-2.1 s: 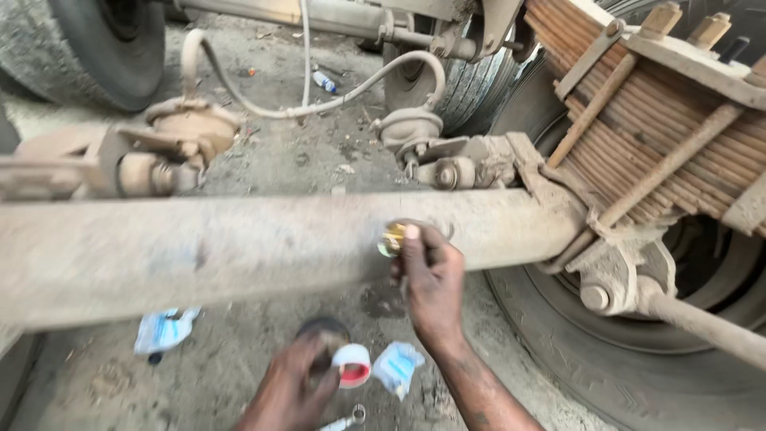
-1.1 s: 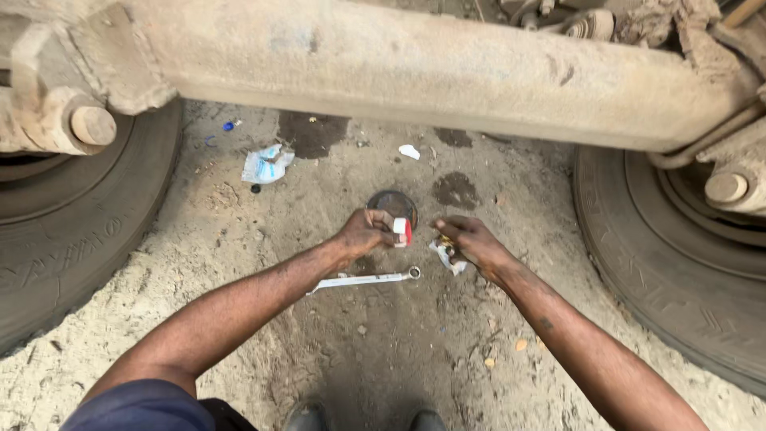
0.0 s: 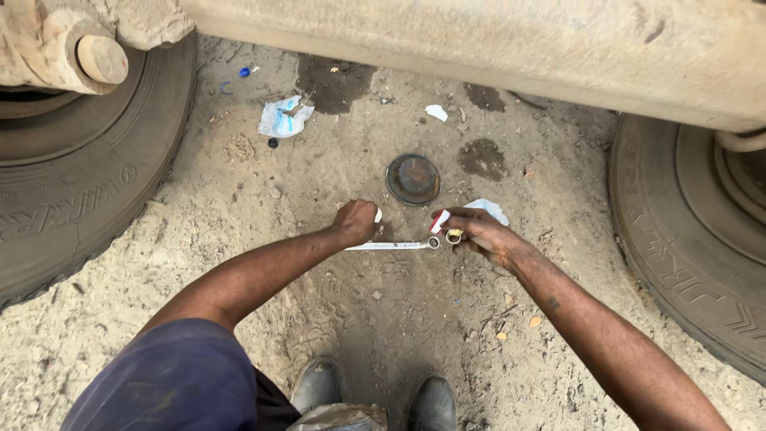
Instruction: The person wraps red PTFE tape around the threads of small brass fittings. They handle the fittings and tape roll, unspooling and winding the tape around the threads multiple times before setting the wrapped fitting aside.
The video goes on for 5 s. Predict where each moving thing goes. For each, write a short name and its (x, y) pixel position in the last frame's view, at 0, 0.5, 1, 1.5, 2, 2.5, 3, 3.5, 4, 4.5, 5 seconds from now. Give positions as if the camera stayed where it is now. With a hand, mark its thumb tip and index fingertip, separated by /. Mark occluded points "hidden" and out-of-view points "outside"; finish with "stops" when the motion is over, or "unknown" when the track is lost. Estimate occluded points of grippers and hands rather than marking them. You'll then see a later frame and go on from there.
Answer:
small brass fitting: (455, 236) (463, 221) (489, 189) (485, 189) (484, 186) (484, 183) (483, 167) (481, 165) (470, 167) (471, 146) (466, 127)
red PTFE tape roll: (439, 221) (446, 204) (452, 183) (451, 178) (455, 193) (458, 210) (460, 217) (470, 205) (473, 201) (477, 182) (484, 160)
white tape cover ring: (377, 215) hidden hidden hidden hidden hidden hidden hidden hidden hidden (415, 219)
left hand: (386, 229)/(376, 226) (449, 227)/(461, 186) (450, 205)/(456, 171) (456, 197)/(451, 165) (459, 212)/(451, 204) (460, 230)/(463, 206) (462, 238)/(469, 206) (465, 226)/(468, 193) (471, 224)/(475, 188) (480, 206)/(481, 158) (484, 191)/(476, 139)
right hand: (444, 221)/(436, 217) (456, 205)/(444, 202) (462, 196)/(467, 169) (468, 184)/(478, 190) (470, 190)/(472, 184) (500, 173)/(474, 174) (485, 177)/(479, 152) (484, 171)/(489, 142) (481, 167)/(488, 143) (505, 154)/(489, 144) (494, 170)/(483, 149)

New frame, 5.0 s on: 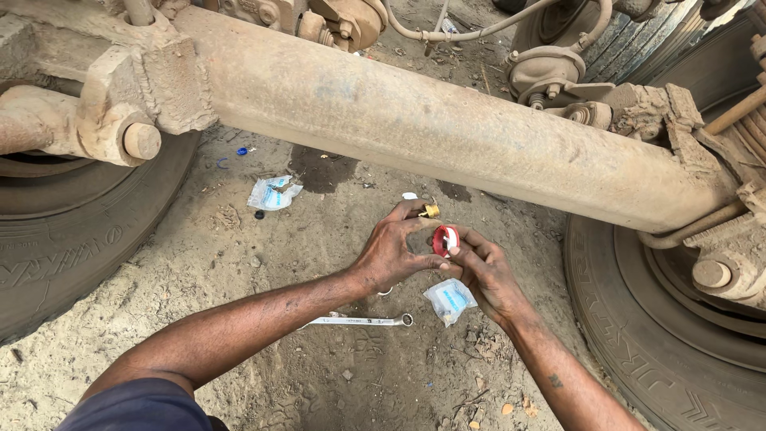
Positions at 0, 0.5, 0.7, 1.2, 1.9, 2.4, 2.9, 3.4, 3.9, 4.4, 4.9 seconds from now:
small brass fitting: (430, 212) (437, 219) (444, 226) (449, 233) (438, 234) (440, 241) (441, 237) (448, 238) (453, 243) (459, 250) (456, 250)
red PTFE tape roll: (445, 241) (465, 223) (467, 216) (463, 219) (464, 225) (459, 233) (461, 232) (472, 231) (470, 224) (466, 225) (461, 222)
left hand: (444, 268)/(439, 223) (442, 243)/(440, 237) (443, 255)/(440, 247) (444, 259)/(444, 251) (440, 250)/(439, 231) (442, 252)/(450, 238) (440, 240)/(448, 232) (446, 246)/(446, 232) (446, 252)/(447, 237) (449, 258)/(447, 242) (450, 255)/(446, 243)
right hand: (453, 250)/(445, 231) (479, 233)/(464, 217) (476, 223)/(463, 211) (473, 224)/(461, 214) (467, 234)/(464, 217) (452, 253)/(462, 216) (455, 256)/(467, 217) (461, 249)/(480, 217) (466, 238)/(476, 212) (462, 236)/(475, 214) (459, 233)/(470, 210)

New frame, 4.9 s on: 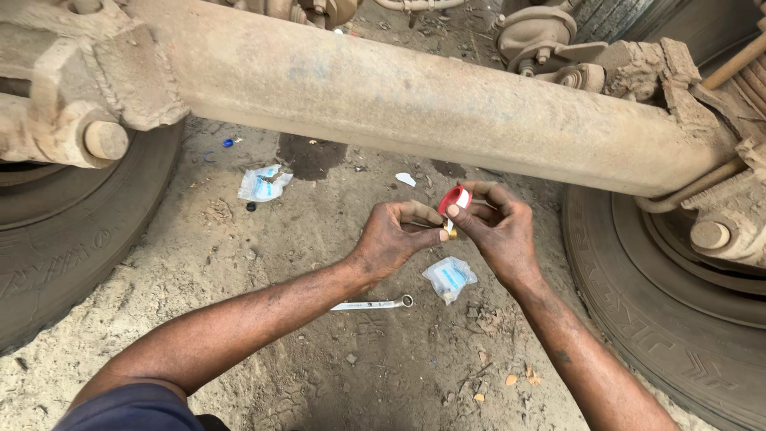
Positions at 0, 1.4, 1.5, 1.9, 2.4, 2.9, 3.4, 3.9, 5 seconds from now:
small brass fitting: (450, 231) (443, 205) (441, 199) (428, 182) (446, 229) (463, 227) (468, 217) (442, 175) (455, 226)
red PTFE tape roll: (454, 201) (443, 224) (443, 219) (433, 228) (476, 174) (462, 192) (470, 200) (447, 221) (465, 183)
left hand: (444, 237)/(441, 224) (434, 213)/(437, 201) (433, 206)/(434, 191) (421, 191)/(421, 178) (444, 239)/(446, 228) (456, 241)/(459, 224) (460, 232)/(463, 213) (437, 188)/(435, 169) (452, 241)/(455, 221)
right hand: (453, 213)/(463, 189) (438, 237)/(439, 230) (439, 237)/(435, 238) (431, 253)/(420, 242) (475, 186)/(453, 188) (460, 223)/(452, 194) (457, 223)/(452, 201) (432, 253)/(422, 241) (493, 185)/(456, 192)

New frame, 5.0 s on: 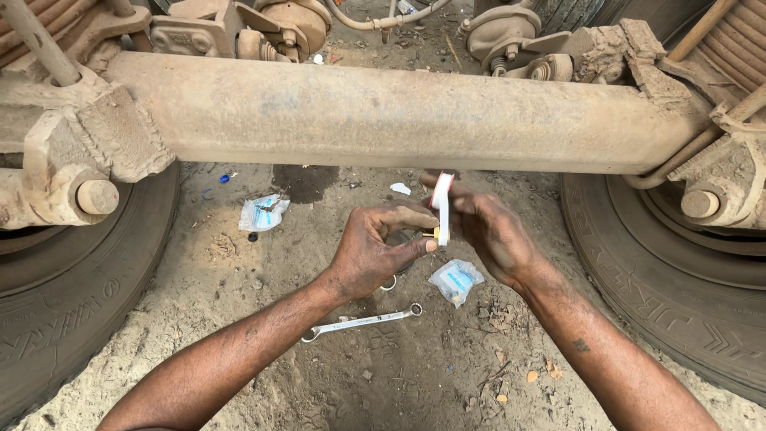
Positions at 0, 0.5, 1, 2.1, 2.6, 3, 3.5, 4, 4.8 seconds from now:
small brass fitting: (438, 235) (447, 236) (445, 228) (408, 188) (447, 240) (448, 222) (432, 189) (410, 178) (448, 223)
red PTFE tape roll: (442, 192) (444, 196) (444, 192) (413, 232) (451, 162) (444, 183) (436, 214) (429, 217) (447, 184)
left hand: (436, 249)/(437, 229) (437, 244)/(442, 230) (438, 240)/(439, 226) (408, 199)/(406, 185) (445, 254)/(445, 237) (446, 237)/(444, 218) (432, 205)/(428, 183) (411, 190)/(406, 177) (445, 238)/(444, 220)
right hand: (468, 190)/(435, 201) (456, 224)/(426, 186) (452, 221)/(436, 209) (411, 266)/(405, 258) (463, 158)/(436, 149) (444, 222)/(435, 198) (433, 229)/(423, 226) (424, 250)/(421, 239) (467, 179)/(436, 183)

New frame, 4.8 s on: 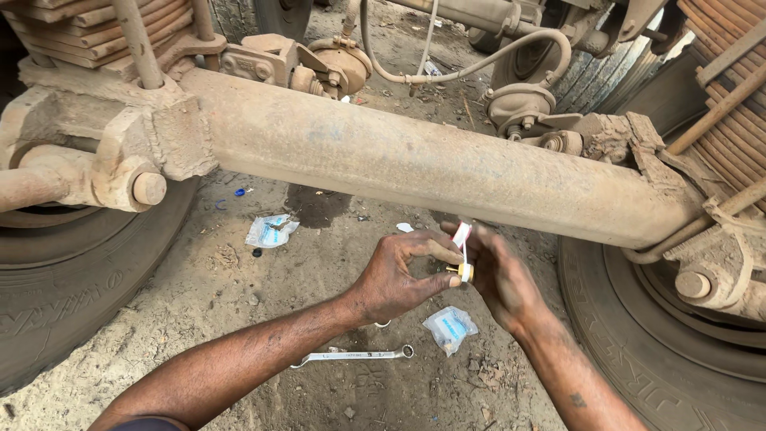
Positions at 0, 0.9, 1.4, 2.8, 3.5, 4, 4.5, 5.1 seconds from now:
small brass fitting: (463, 272) (453, 243) (436, 238) (466, 262) (434, 228) (457, 279) (461, 266) (459, 251)
red PTFE tape roll: (462, 235) (449, 269) (448, 254) (462, 242) (441, 259) (476, 224) (464, 239) (464, 249)
left hand: (459, 286)/(459, 268) (448, 253)/(450, 240) (434, 251)/(434, 234) (458, 274)/(462, 256) (432, 241)/(429, 225) (454, 290)/(453, 274) (456, 277)/(458, 262) (451, 263)/(454, 244)
right hand: (483, 233)/(451, 232) (445, 287)/(432, 272) (445, 277)/(434, 280) (450, 269)/(447, 246) (438, 281)/(426, 284) (478, 229)/(457, 222) (460, 270)/(449, 239) (451, 269)/(444, 258)

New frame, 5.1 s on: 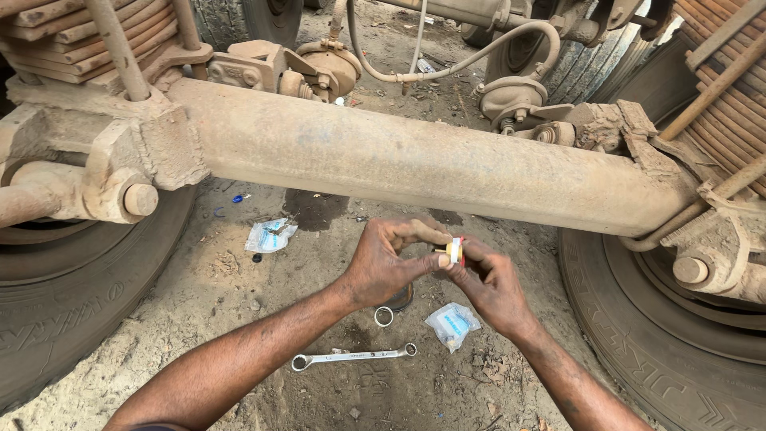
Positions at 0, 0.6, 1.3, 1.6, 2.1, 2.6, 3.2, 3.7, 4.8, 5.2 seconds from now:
small brass fitting: (451, 251) (426, 223) (455, 276) (456, 267) (449, 252) (425, 217) (446, 266) (458, 269) (431, 219) (443, 246)
red PTFE tape roll: (458, 249) (429, 264) (461, 222) (453, 237) (455, 246) (431, 265) (467, 213) (461, 230) (431, 273) (454, 265)
left hand: (444, 264)/(447, 245) (422, 234)/(420, 219) (451, 288)/(452, 272) (451, 279)/(452, 263) (447, 268)/(448, 248) (422, 227)/(420, 214) (443, 275)/(445, 264) (454, 282)/(457, 264) (428, 230)/(426, 217) (439, 256)/(444, 244)
right hand: (446, 270)/(440, 258) (424, 290)/(415, 290) (478, 219)/(450, 212) (447, 266)/(440, 237) (447, 259)/(439, 251) (424, 287)/(415, 292) (468, 226)/(443, 223) (461, 256)/(442, 231) (430, 285)/(431, 292) (452, 274)/(444, 274)

